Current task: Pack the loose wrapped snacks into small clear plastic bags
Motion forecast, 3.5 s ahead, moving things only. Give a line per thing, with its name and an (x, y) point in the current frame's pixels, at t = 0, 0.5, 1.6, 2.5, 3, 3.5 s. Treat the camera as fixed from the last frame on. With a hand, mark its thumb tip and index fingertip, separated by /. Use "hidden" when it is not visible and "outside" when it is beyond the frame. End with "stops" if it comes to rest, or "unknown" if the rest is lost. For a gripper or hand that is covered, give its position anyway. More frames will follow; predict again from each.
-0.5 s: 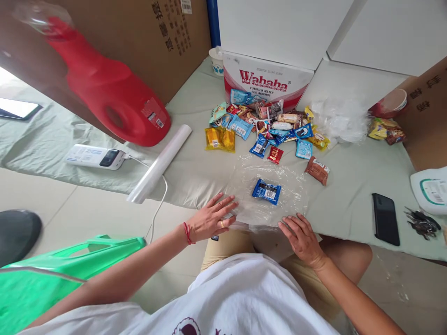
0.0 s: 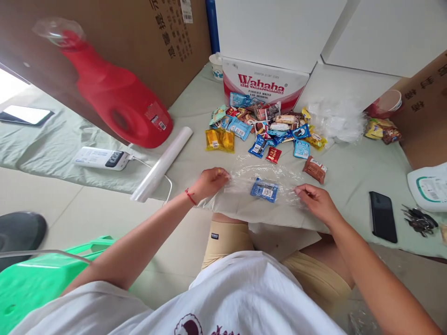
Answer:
clear plastic film sheet: (264, 189) (274, 186) (257, 190) (263, 190) (279, 204) (263, 192)
left hand: (230, 178)/(230, 181) (251, 187)/(260, 182) (244, 183)/(233, 160) (255, 182)/(258, 185) (264, 195)/(271, 188) (265, 208)/(275, 199)
right hand: (296, 191)/(293, 193) (287, 167)/(286, 163) (270, 203)/(264, 205) (264, 205)/(263, 208) (293, 187)/(284, 186) (275, 192)/(275, 196)

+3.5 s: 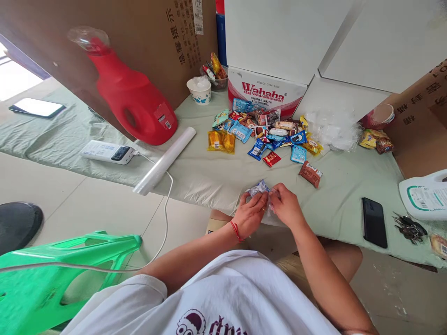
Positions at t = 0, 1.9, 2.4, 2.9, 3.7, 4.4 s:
dark blue snack packet: (258, 191) hidden hidden hidden (377, 145) (377, 145)
dark blue snack packet: (259, 190) hidden hidden hidden (377, 145) (377, 145)
clear plastic film sheet: (260, 193) hidden hidden hidden (378, 140) (378, 140)
white and blue paper cup: (200, 90) (200, 90) (200, 90) (204, 85) (343, 151) (423, 103)
left hand: (261, 208)/(271, 200) (233, 176)/(238, 174) (216, 103)/(217, 100) (211, 100)/(211, 101) (310, 158)/(314, 154) (274, 148)/(276, 149)

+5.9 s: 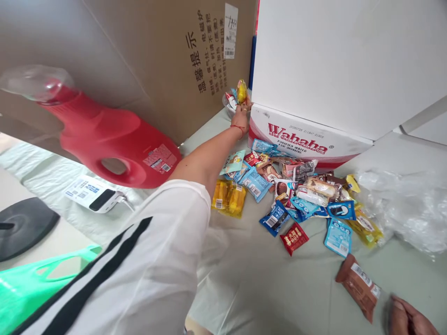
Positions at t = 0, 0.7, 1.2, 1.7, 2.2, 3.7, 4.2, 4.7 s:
clear plastic bowl: (237, 102) (232, 154) (336, 160) outside outside hidden hidden hidden
bunch of assorted snack packets: (237, 95) (223, 132) (303, 190) stops
left hand: (253, 115)/(249, 112) (216, 172)/(214, 167) (300, 172)/(308, 176) unknown

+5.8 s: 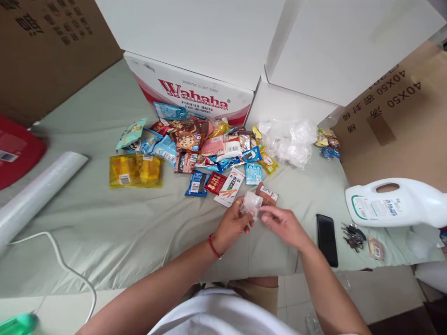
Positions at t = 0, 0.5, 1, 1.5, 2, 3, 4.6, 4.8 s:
clear plastic film sheet: (251, 205) (244, 204) (250, 201) (247, 215) (216, 245) (206, 260) (217, 244) (212, 253)
left hand: (257, 209)/(252, 202) (242, 205)/(245, 210) (245, 204)/(239, 207) (238, 219)/(236, 219) (185, 237)/(180, 234) (187, 260)/(193, 261) (212, 209)/(210, 210) (232, 220)/(220, 222)

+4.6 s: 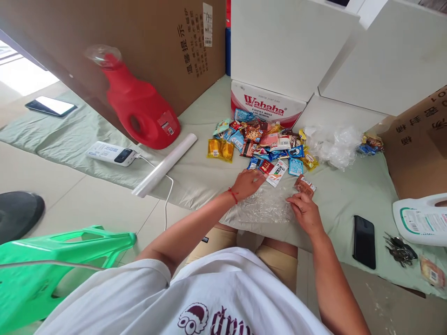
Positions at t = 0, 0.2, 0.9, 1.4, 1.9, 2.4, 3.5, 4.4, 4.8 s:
clear plastic film sheet: (265, 205) (262, 208) (272, 198) (263, 200) (263, 195) (266, 203) (263, 206) stops
pink snack packet: (269, 140) (269, 140) (269, 140) (269, 140) (269, 140) (269, 140) (269, 140) (269, 140) (280, 144)
left hand: (266, 178)/(263, 181) (279, 188)/(270, 188) (246, 177)/(240, 185) (244, 180)/(236, 185) (242, 182)/(238, 185) (238, 183)/(237, 186) (247, 196)/(252, 196) (230, 220)/(243, 211) (231, 229)/(253, 207)
right hand: (292, 202)/(285, 201) (289, 203)/(281, 203) (318, 201)/(316, 200) (283, 205)/(291, 195) (280, 209)/(284, 196) (255, 224)/(248, 224) (233, 249)/(224, 249) (275, 149)/(276, 137) (286, 149)/(287, 149)

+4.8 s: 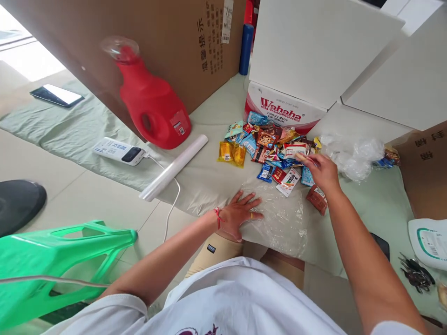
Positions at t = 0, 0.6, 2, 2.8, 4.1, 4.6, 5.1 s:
clear plastic film sheet: (275, 218) (275, 218) (275, 218) (269, 218) (272, 208) (265, 209) (260, 209)
pink snack packet: (297, 154) (268, 210) (271, 212) (270, 213) (272, 210) (264, 210) (264, 210)
left hand: (240, 241)/(263, 218) (232, 235)/(246, 233) (233, 230)/(248, 216) (244, 215)/(242, 219) (262, 225)/(277, 215) (252, 206)/(258, 200) (242, 194)/(242, 192)
right hand: (303, 160)/(303, 159) (272, 223)/(270, 217) (278, 210)/(281, 212) (297, 226)/(292, 224) (274, 190)/(273, 191) (270, 211)/(263, 203) (268, 214)/(257, 209)

